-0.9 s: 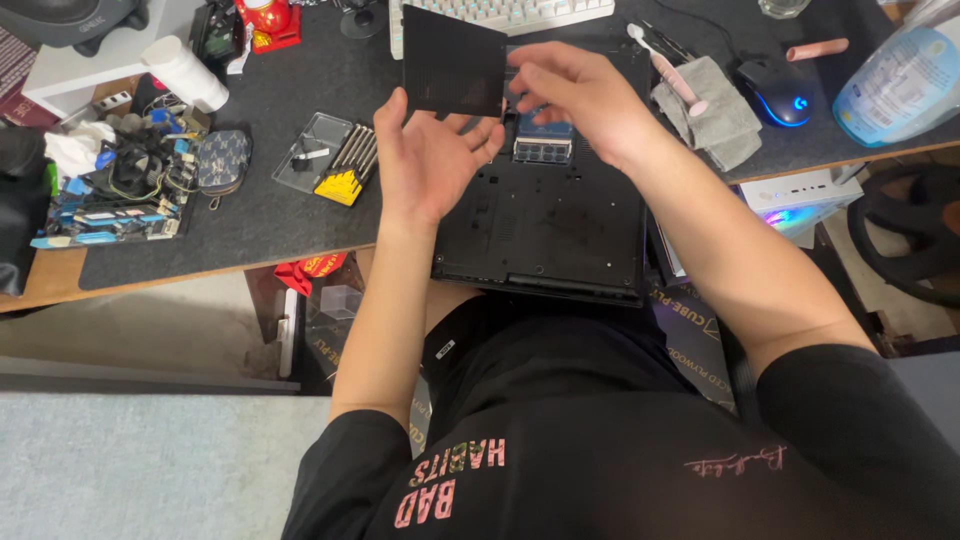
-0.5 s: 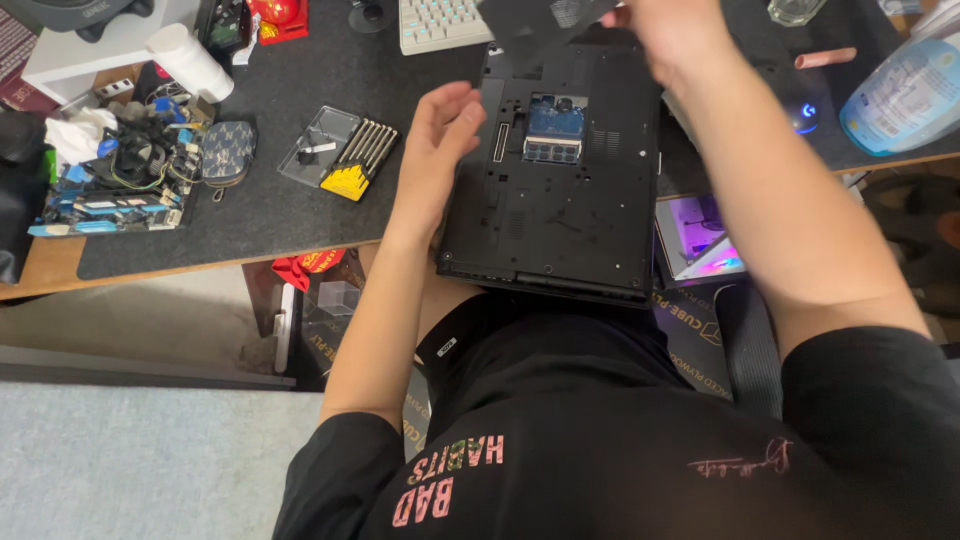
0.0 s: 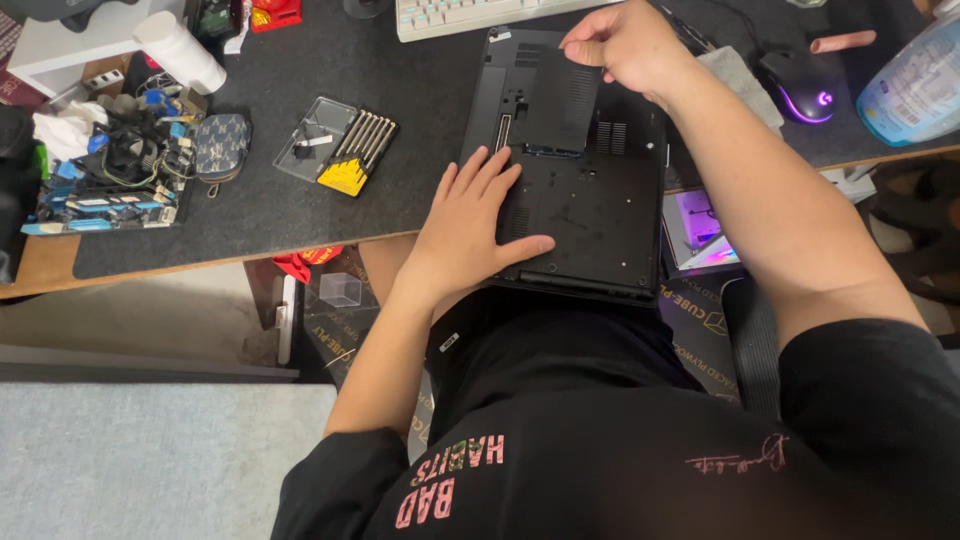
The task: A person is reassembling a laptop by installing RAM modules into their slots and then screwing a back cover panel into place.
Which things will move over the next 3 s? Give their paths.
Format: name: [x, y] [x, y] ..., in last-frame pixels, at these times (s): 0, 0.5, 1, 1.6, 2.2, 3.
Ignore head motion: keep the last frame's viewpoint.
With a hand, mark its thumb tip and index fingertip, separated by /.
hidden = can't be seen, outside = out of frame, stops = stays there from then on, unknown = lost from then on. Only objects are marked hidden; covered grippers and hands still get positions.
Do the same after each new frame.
left hand: [548, 240]/[517, 166] [551, 247]/[514, 169] [561, 252]/[517, 174] [575, 264]/[528, 172] [572, 253]/[532, 165] [572, 240]/[540, 168]
right hand: [564, 50]/[564, 51] [561, 67]/[558, 63] [557, 68]/[553, 67] [547, 59]/[544, 56] [547, 91]/[548, 61] [558, 56]/[556, 45]

